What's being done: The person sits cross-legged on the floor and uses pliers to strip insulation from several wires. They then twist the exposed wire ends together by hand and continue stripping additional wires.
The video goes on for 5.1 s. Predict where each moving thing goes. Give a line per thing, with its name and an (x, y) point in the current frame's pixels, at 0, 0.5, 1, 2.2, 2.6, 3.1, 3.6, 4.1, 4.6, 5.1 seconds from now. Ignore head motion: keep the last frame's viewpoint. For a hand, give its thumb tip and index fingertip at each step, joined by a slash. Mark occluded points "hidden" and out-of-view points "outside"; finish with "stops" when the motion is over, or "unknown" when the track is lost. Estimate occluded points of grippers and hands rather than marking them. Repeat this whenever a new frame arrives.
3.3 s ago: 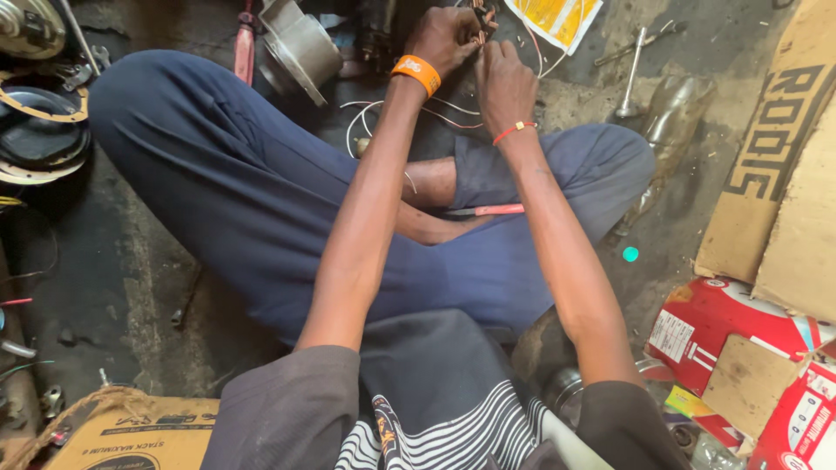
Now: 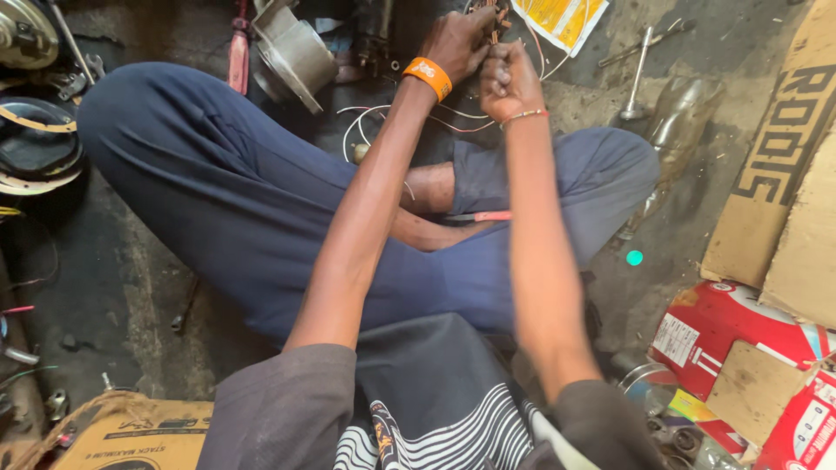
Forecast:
left hand: (518, 28)/outside (520, 25)/outside (514, 32)/outside (516, 24)/outside (511, 24)/outside (509, 24)/outside (497, 37)/outside (531, 254)/(586, 175) (547, 227)/(581, 178) (515, 202)/(527, 155)
right hand: (485, 1)/(476, 18) (489, 38)/(498, 30) (482, 11)/(483, 33) (484, 30)/(493, 32) (485, 34)/(492, 32) (495, 18)/(482, 39) (562, 87)/(563, 82) (582, 229)/(659, 208) (595, 187)/(630, 168) (542, 169)/(637, 160)

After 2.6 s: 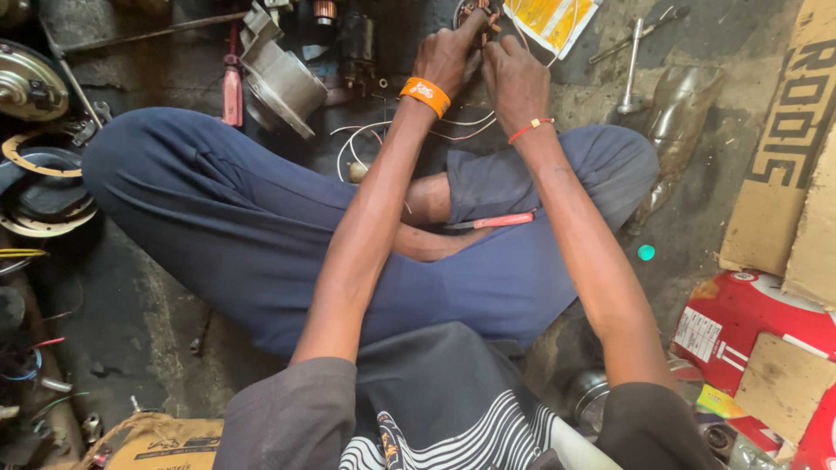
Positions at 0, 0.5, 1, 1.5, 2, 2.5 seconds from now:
left hand: (499, 28)/outside (497, 28)/(511, 1) (486, 42)/outside (541, 254)/(591, 170) (556, 226)/(586, 174) (520, 203)/(528, 155)
right hand: (474, 40)/(480, 37) (482, 24)/(472, 45) (556, 85)/(558, 80) (590, 226)/(670, 199) (601, 182)/(636, 160) (544, 167)/(642, 151)

